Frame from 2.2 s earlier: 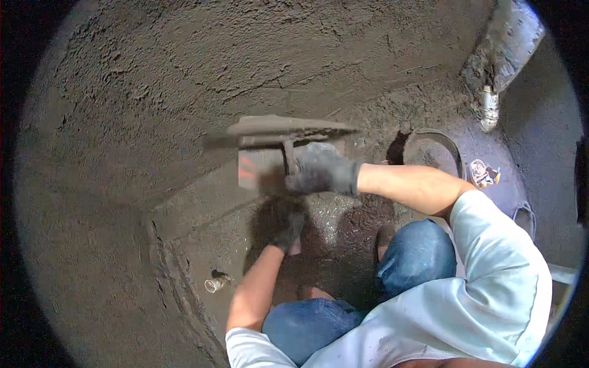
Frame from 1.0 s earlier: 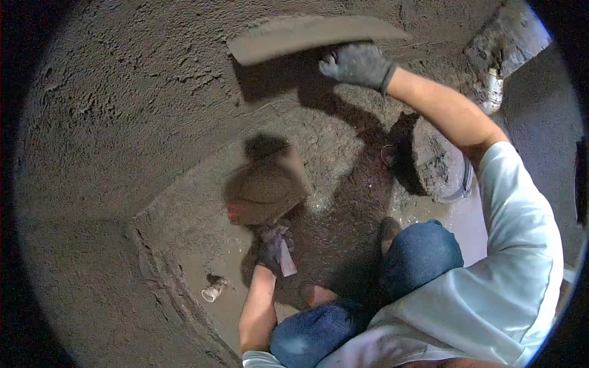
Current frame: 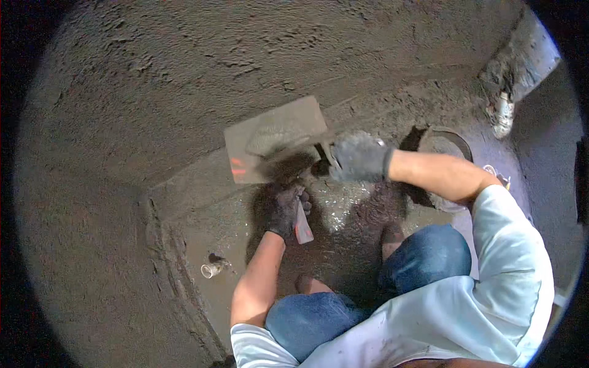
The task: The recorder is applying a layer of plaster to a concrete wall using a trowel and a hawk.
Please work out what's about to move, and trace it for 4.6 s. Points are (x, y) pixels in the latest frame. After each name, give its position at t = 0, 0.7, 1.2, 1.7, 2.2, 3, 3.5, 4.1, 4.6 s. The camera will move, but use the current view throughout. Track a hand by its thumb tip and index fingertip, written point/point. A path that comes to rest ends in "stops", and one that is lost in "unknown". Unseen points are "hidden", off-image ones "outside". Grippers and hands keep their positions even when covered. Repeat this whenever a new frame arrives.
long rectangular plastering trowel: (313, 141) (317, 114) (297, 100) (306, 64) (311, 84) (314, 145) (332, 149) (305, 118) (262, 98)
plaster hawk with red marking: (274, 138) (276, 145) (277, 189) (259, 193) (258, 193) (274, 144) (292, 159) (276, 202) (273, 194)
left hand: (299, 186)/(302, 191) (283, 202)/(282, 192) (289, 234)/(292, 232) (272, 226)/(269, 222) (273, 228)/(273, 226) (302, 202)/(294, 195) (300, 217)/(294, 208) (288, 247)/(286, 242) (283, 234)/(285, 236)
right hand: (336, 168)/(343, 155) (337, 147)/(341, 126) (306, 117)/(304, 105) (323, 96)/(320, 88) (325, 110)/(328, 102) (328, 175)/(331, 158) (349, 184)/(350, 172) (318, 131)/(316, 125) (277, 121)/(282, 113)

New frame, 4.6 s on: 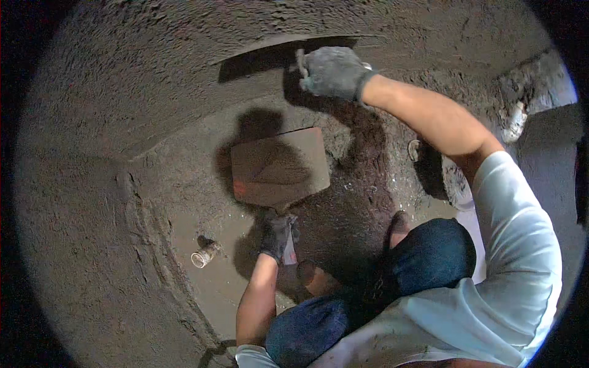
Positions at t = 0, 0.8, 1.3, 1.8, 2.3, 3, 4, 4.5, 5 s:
long rectangular plastering trowel: (290, 53) outside (365, 18) outside hidden hidden hidden hidden (494, 163)
plaster hawk with red marking: (280, 168) (267, 165) (303, 106) (305, 48) outside hidden (305, 102) (337, 108) (381, 102)
left hand: (289, 216)/(291, 218) (288, 215)/(288, 214) (322, 162)/(326, 166) (354, 142)/(351, 138) (378, 49)/(365, 33) (368, 3)/(361, 4) (322, 175)/(325, 176) (339, 178)/(345, 186) (358, 179)/(361, 180)
right hand: (306, 83)/(311, 75) (315, 36)/(305, 17) (395, 78)/(397, 70) (457, 76)/(460, 60) unknown

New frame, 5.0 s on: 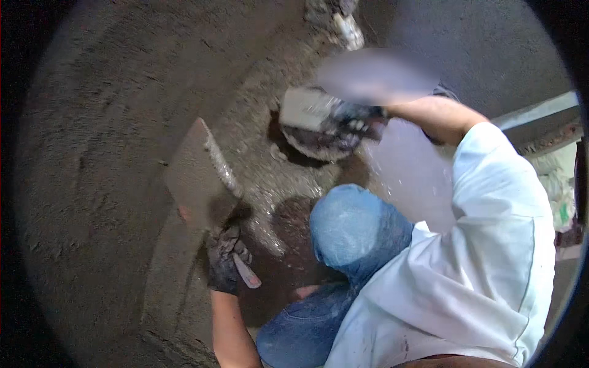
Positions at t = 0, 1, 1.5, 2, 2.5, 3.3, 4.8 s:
long rectangular plastering trowel: (313, 110) (328, 113) (328, 103) (225, 84) (151, 63) outside (114, 2)
plaster hawk with red marking: (202, 177) (308, 184) (292, 187) (247, 184) (139, 162) (111, 105) (159, 133)
left hand: (234, 231)/(238, 228) (298, 223)/(299, 217) (289, 227)/(287, 222) (273, 231)/(269, 226) (209, 161)/(207, 167) (180, 124)/(172, 124) (211, 157)/(211, 156)
right hand: (338, 118)/(331, 122) (330, 132)/(321, 123) (331, 131)/(314, 130) (266, 94)/(269, 87) (188, 82)/(192, 79) outside (137, 26)/(138, 13)

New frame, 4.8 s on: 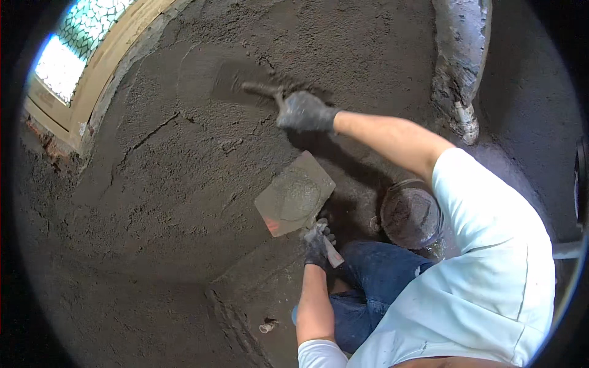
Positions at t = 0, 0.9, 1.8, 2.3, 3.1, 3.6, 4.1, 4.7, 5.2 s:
long rectangular plastering trowel: (262, 89) (209, 53) (305, 165) (273, 139) (138, 127) (234, 131) (258, 177) (214, 149) (150, 144)
plaster hawk with red marking: (294, 195) (293, 192) (249, 182) (268, 185) (266, 191) (274, 197) (270, 212) (273, 191) (257, 210)
left hand: (323, 224)/(324, 222) (319, 221)/(323, 224) (304, 212)/(301, 212) (306, 214)/(306, 212) (298, 217)/(300, 217) (304, 221)/(306, 218) (311, 219)/(308, 219) (308, 223)/(305, 224) (294, 228)/(299, 225)
right hand: (286, 121)/(285, 106) (229, 74)/(238, 61) (332, 180)/(314, 160) (301, 168)/(294, 149) (161, 129)/(163, 121) (259, 153)/(266, 142) (289, 200)/(287, 187) (246, 172)/(247, 164) (189, 152)/(192, 152)

